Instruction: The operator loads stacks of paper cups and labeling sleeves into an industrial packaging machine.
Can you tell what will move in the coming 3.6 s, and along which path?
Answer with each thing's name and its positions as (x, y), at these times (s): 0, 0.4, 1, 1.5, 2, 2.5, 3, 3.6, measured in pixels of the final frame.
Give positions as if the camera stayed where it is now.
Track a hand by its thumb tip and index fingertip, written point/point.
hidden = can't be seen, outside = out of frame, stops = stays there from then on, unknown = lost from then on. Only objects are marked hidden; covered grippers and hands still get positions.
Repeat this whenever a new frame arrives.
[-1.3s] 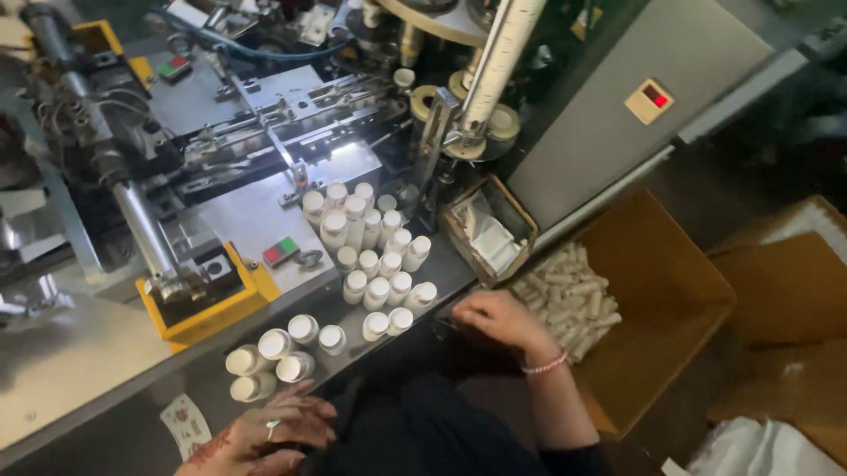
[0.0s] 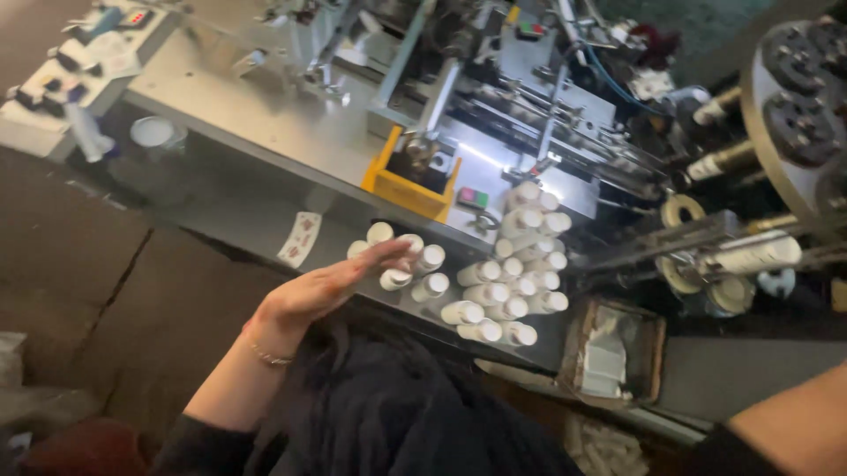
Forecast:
long stack of white paper cups: hidden (452, 331) (384, 287) (247, 275) (275, 273) (297, 294) (310, 249) (310, 249)
left hand: (362, 270)/(404, 245) (371, 414)/(385, 240) (268, 343)/(274, 322) (238, 282)/(250, 273) (241, 273)/(250, 273) (245, 280)/(257, 275) (266, 318)/(269, 311) (361, 409)/(358, 403)

